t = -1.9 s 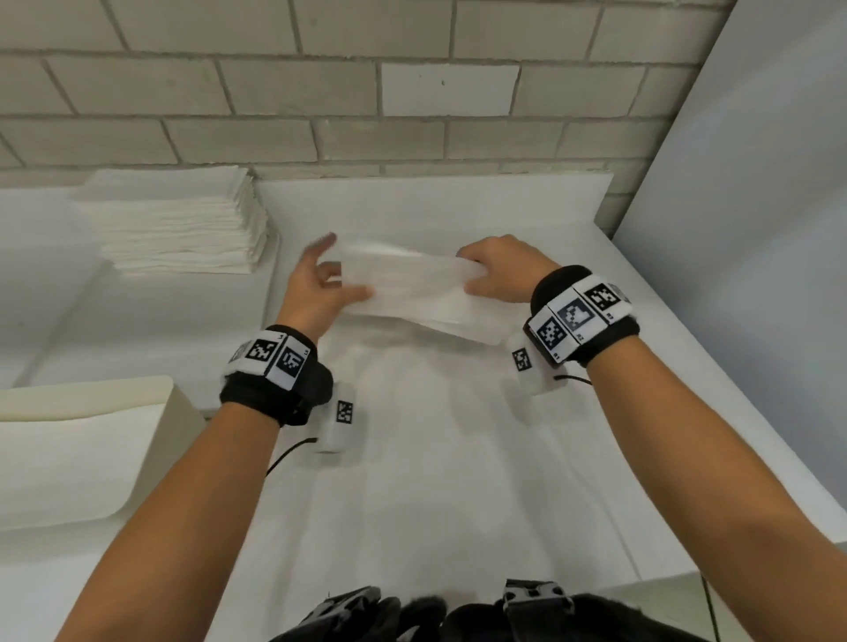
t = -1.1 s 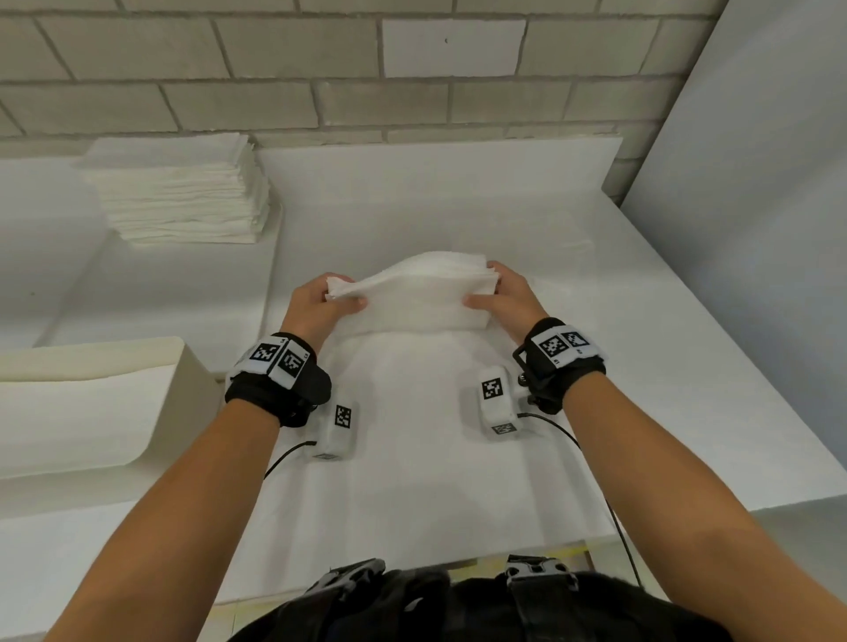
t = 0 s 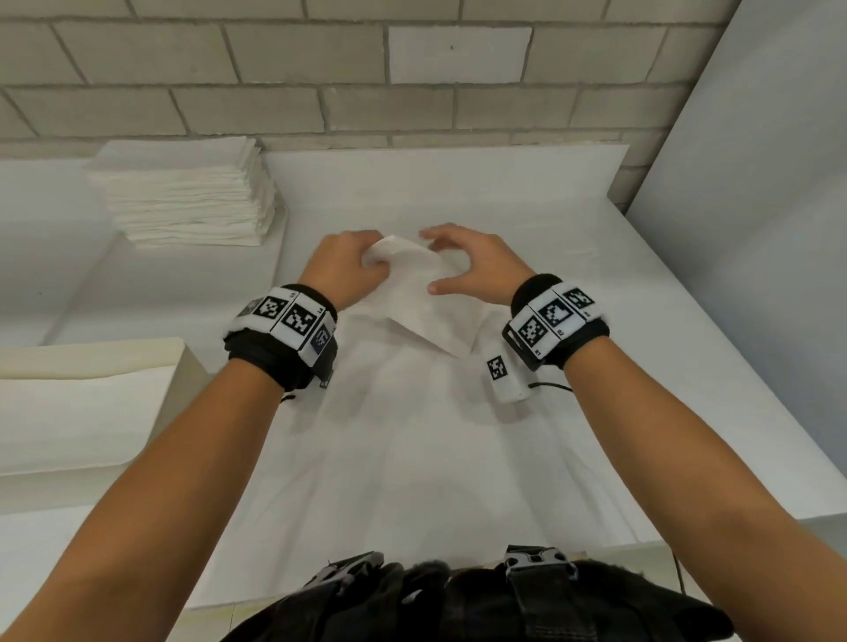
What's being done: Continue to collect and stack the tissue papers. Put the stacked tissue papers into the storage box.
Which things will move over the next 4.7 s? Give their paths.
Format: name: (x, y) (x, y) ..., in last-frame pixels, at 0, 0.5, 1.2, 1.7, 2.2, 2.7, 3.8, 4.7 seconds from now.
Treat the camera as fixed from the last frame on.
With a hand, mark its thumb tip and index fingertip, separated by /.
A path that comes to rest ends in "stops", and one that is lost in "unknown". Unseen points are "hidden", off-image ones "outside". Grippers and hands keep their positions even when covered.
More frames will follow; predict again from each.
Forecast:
stack of white tissue papers: (421, 294) (411, 272) (411, 284) (406, 258) (415, 274) (403, 304) (226, 238) (48, 414)
left hand: (388, 257)/(387, 255) (381, 271)/(392, 241) (385, 289)/(382, 263) (400, 269)/(396, 250) (381, 253)/(309, 198) (363, 309)/(350, 285) (129, 239)/(132, 225) outside
right hand: (428, 285)/(424, 242) (427, 269)/(422, 242) (416, 263)/(436, 226) (423, 240)/(412, 195) (436, 261)/(421, 242) (467, 305)/(461, 293) (300, 201)/(293, 165) (129, 386)/(156, 343)

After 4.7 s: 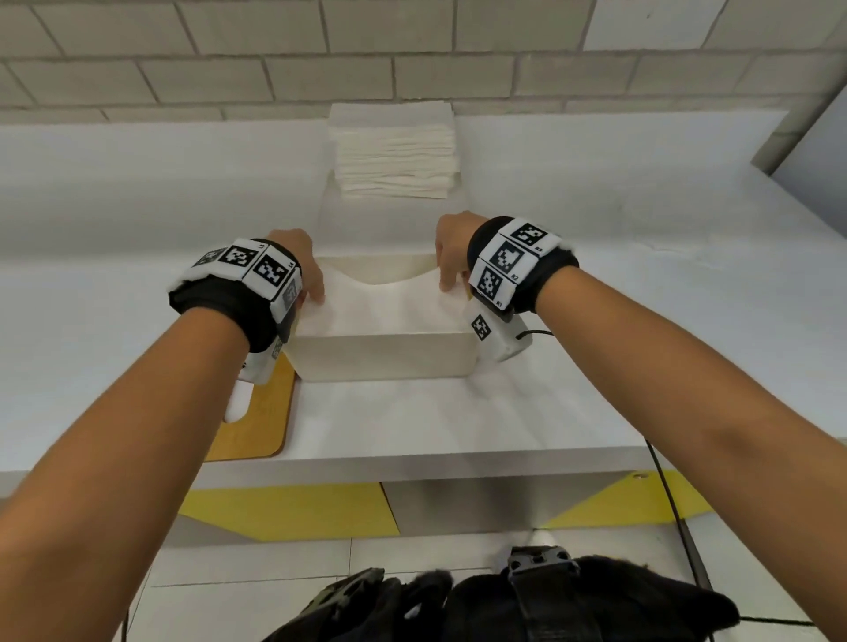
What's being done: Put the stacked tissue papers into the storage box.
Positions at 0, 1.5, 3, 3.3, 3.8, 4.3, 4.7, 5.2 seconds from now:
bunch of white tissue papers: hidden hidden (701, 149) (600, 202) (608, 238) (622, 236) (607, 238) (608, 203)
left hand: (321, 307)/(305, 287) (657, 237)/(645, 241) (688, 146)/(663, 169) (605, 189)/(588, 185) (608, 218)/(607, 210) (628, 187)/(625, 204) (618, 202)/(604, 207) (620, 150)/(616, 179)
right hand: (442, 285)/(446, 257) (692, 230)/(684, 211) (715, 153)/(729, 154) (706, 250)/(670, 224) (696, 244)/(663, 227) (704, 173)/(715, 170) (677, 230)/(675, 200) (714, 161)/(688, 168)

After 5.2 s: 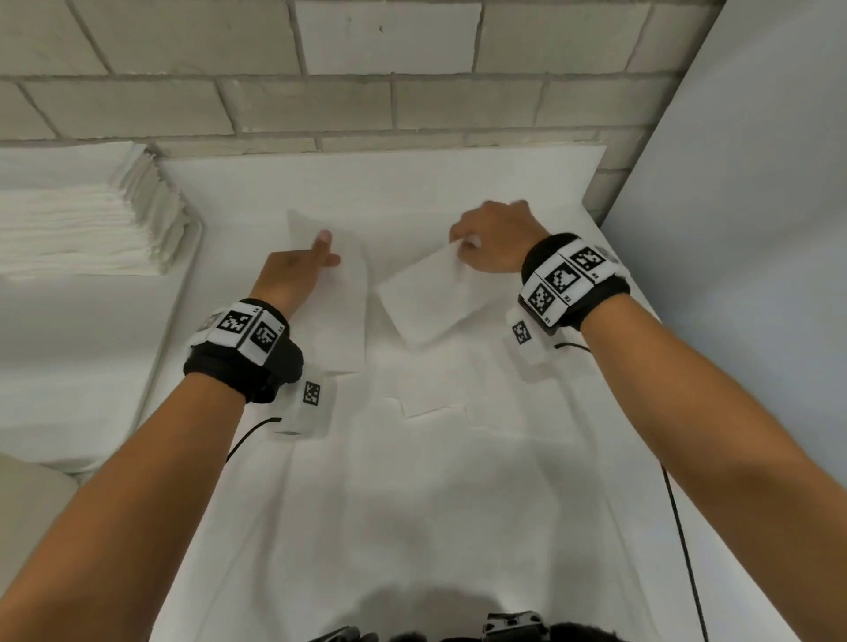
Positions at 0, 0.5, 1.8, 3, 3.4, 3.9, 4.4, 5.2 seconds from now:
bunch of white tissue papers: (331, 297) (375, 298) (407, 224) (359, 324) (364, 299) (326, 360) (333, 326) (299, 316)
left hand: (329, 227)/(347, 260) (372, 273)/(368, 286) (304, 207)/(349, 239) (340, 286)/(340, 294) (343, 297)/(351, 294) (334, 333)/(334, 320) (308, 291)/(315, 300) (254, 253)/(260, 271)
right hand: (464, 238)/(445, 241) (426, 264)/(425, 212) (456, 207)/(455, 137) (429, 303)/(365, 260) (377, 249)/(384, 183) (360, 346)/(347, 327) (405, 300)/(402, 281) (360, 309)/(363, 292)

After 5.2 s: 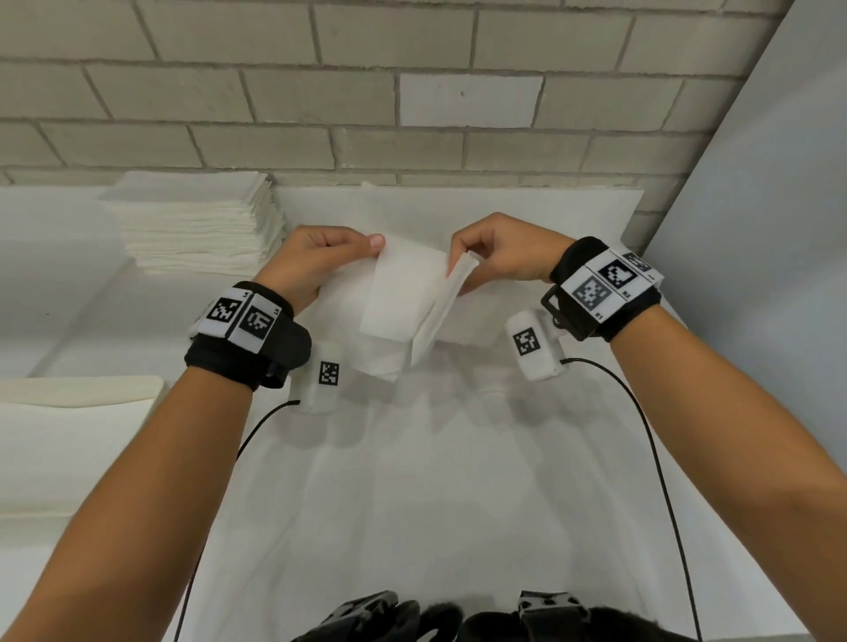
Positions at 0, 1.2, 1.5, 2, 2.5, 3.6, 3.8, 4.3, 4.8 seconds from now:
bunch of white tissue papers: (408, 294) (376, 279) (371, 312) (394, 248) (416, 342) (405, 366) (401, 363) stops
left hand: (388, 241)/(389, 255) (326, 308)/(320, 266) (344, 311)/(352, 274) (365, 249)/(308, 184) (382, 358)/(367, 292) (367, 390)/(355, 349) (370, 388)/(361, 353) (357, 385)/(354, 345) (356, 384)/(352, 355)
right hand: (451, 294)/(454, 282) (406, 237)/(400, 232) (379, 286)/(388, 279) (401, 251)/(375, 170) (447, 351)/(431, 323) (452, 385)/(451, 343) (442, 378)/(445, 340) (440, 376)/(441, 352) (428, 364)/(440, 315)

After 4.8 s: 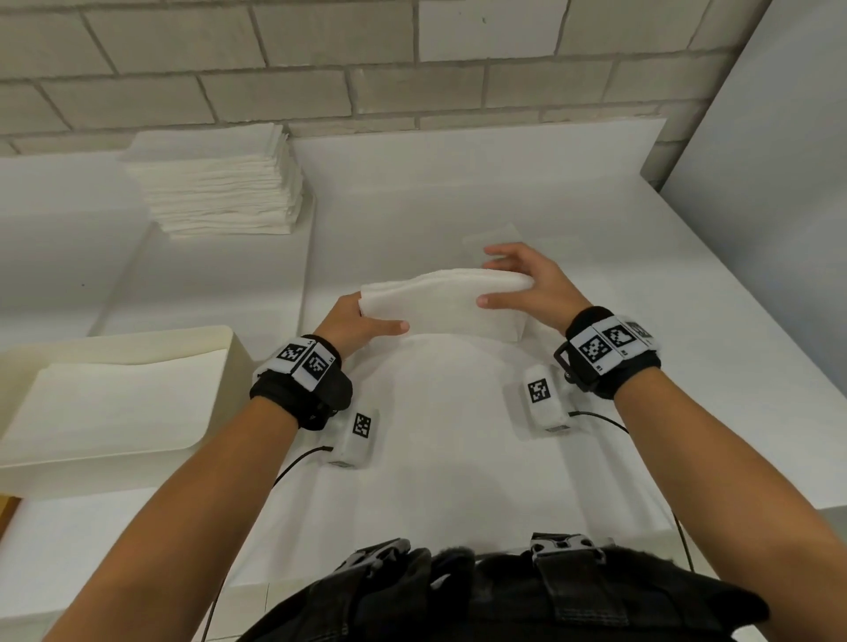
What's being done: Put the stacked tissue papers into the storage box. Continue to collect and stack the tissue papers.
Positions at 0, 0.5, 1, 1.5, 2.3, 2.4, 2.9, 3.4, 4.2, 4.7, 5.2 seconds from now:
bunch of white tissue papers: (445, 304) (437, 245) (442, 266) (438, 263) (444, 230) (422, 232) (292, 242) (136, 349) (140, 402) (174, 396) (174, 396)
left hand: (407, 325)/(397, 299) (430, 247)/(389, 207) (420, 270)/(417, 245) (422, 272)/(403, 246) (455, 226)/(462, 150) (451, 232)/(443, 183) (191, 205)/(209, 189) (50, 328)/(53, 334) (62, 395)/(60, 360) (287, 275)/(294, 254) (482, 280)/(466, 286)
right hand: (478, 299)/(485, 251) (433, 254)/(432, 226) (425, 277)/(429, 245) (425, 272)/(435, 230) (456, 235)/(469, 238) (438, 239)/(444, 234) (356, 200)/(355, 199) (197, 299)/(206, 307) (166, 378)/(193, 351) (350, 276)/(342, 277) (552, 286)/(551, 272)

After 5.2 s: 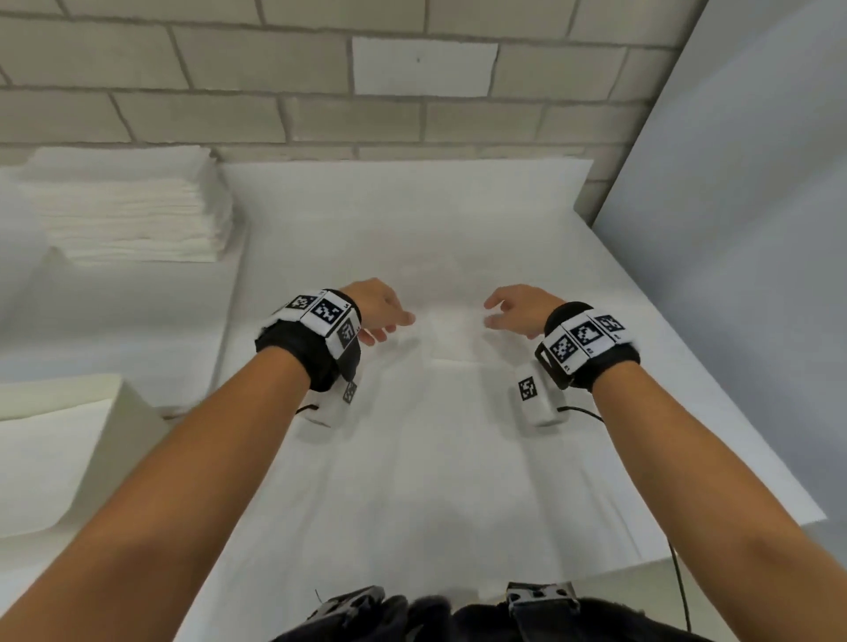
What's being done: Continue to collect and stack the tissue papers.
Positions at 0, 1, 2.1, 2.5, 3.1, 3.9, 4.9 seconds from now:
small bunch of white tissue papers: (453, 324) (458, 285) (402, 324) (435, 265) (342, 293) (347, 289) (393, 280)
left hand: (415, 315)/(400, 321) (431, 249)/(426, 258) (407, 258)/(406, 285) (418, 191)/(421, 220) (317, 255)/(317, 243) (327, 261)/(298, 215) (378, 257)/(311, 215)
right hand: (485, 321)/(486, 306) (474, 260)/(469, 261) (481, 288)/(489, 281) (437, 220)/(452, 215) (464, 335)/(485, 324) (460, 234)/(456, 230) (411, 270)/(402, 258)

